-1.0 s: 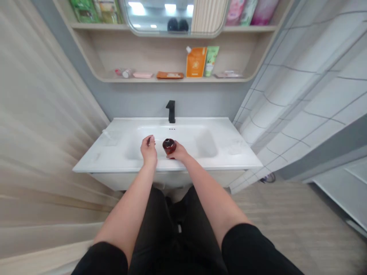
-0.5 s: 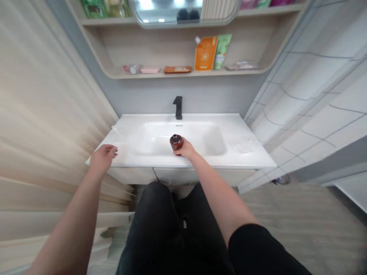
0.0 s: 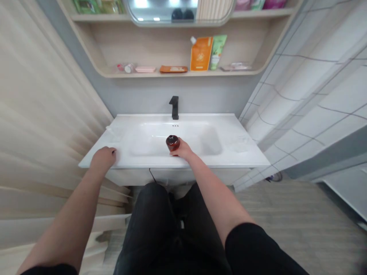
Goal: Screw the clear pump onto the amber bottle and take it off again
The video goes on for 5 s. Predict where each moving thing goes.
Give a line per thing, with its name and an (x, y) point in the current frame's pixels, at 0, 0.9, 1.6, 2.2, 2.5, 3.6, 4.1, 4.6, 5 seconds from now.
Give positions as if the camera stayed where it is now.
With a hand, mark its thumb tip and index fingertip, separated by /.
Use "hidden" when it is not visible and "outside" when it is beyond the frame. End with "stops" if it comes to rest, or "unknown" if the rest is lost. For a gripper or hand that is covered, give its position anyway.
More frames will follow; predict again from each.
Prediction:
amber bottle: (173, 144) (173, 140) (166, 140) (167, 139) (167, 139) (168, 140) (170, 141) stops
clear square bottle: (241, 144) (241, 144) (241, 144) (241, 144) (241, 144) (184, 144) stops
left hand: (116, 154)/(116, 153) (181, 146)/(175, 137) (174, 144)/(167, 137) (173, 144)/(166, 138) (173, 144)/(166, 138) (173, 146)/(167, 136) (172, 148)/(170, 137) (171, 149)/(171, 137) (169, 147)/(171, 136)
right hand: (170, 154)/(172, 143) (169, 151)/(173, 134) (177, 146)/(176, 136) (246, 145)/(277, 139) (232, 145)/(256, 136) (180, 149)/(184, 139) stops

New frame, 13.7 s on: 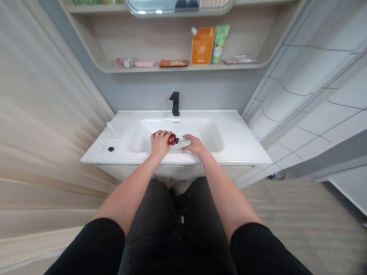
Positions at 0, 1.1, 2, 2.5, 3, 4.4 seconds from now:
left hand: (167, 142)/(172, 133) (168, 142)/(173, 132) (168, 142)/(174, 132) (168, 142)/(174, 132) (168, 142)/(174, 132) (175, 142)/(167, 133)
right hand: (181, 150)/(182, 138) (181, 150)/(182, 138) (181, 150)/(182, 138) (181, 150)/(182, 138) (181, 150)/(182, 138) (183, 143)/(188, 133)

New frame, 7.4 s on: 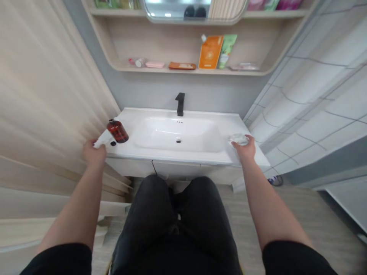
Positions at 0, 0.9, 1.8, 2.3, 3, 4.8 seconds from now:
clear square bottle: (239, 141) hidden (190, 192) (189, 212) (188, 206) (236, 135)
white pump with tube: (99, 142) (87, 148) (181, 198) (188, 221) (184, 209) (243, 128)
left hand: (107, 145)/(98, 139) (94, 148)/(90, 146) (180, 192)/(188, 186) (181, 210)/(199, 198) (181, 203)/(192, 184) (162, 144)/(160, 142)

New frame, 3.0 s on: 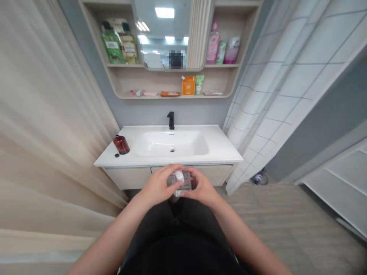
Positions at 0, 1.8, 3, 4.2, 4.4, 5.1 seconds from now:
clear square bottle: (182, 184) (216, 139) (212, 132) stops
white pump with tube: (179, 176) (220, 134) (215, 128) stops
clear bottle with white pump: hidden hidden hidden (123, 135) (122, 135) (173, 149)
left hand: (177, 179)/(183, 166) (159, 152)/(156, 151) (159, 152)/(155, 153) unknown
right hand: (180, 195)/(182, 173) (212, 137)/(220, 136) (193, 153)/(193, 154) (194, 154)/(194, 154) (194, 154)/(194, 155) (193, 154)/(194, 151)

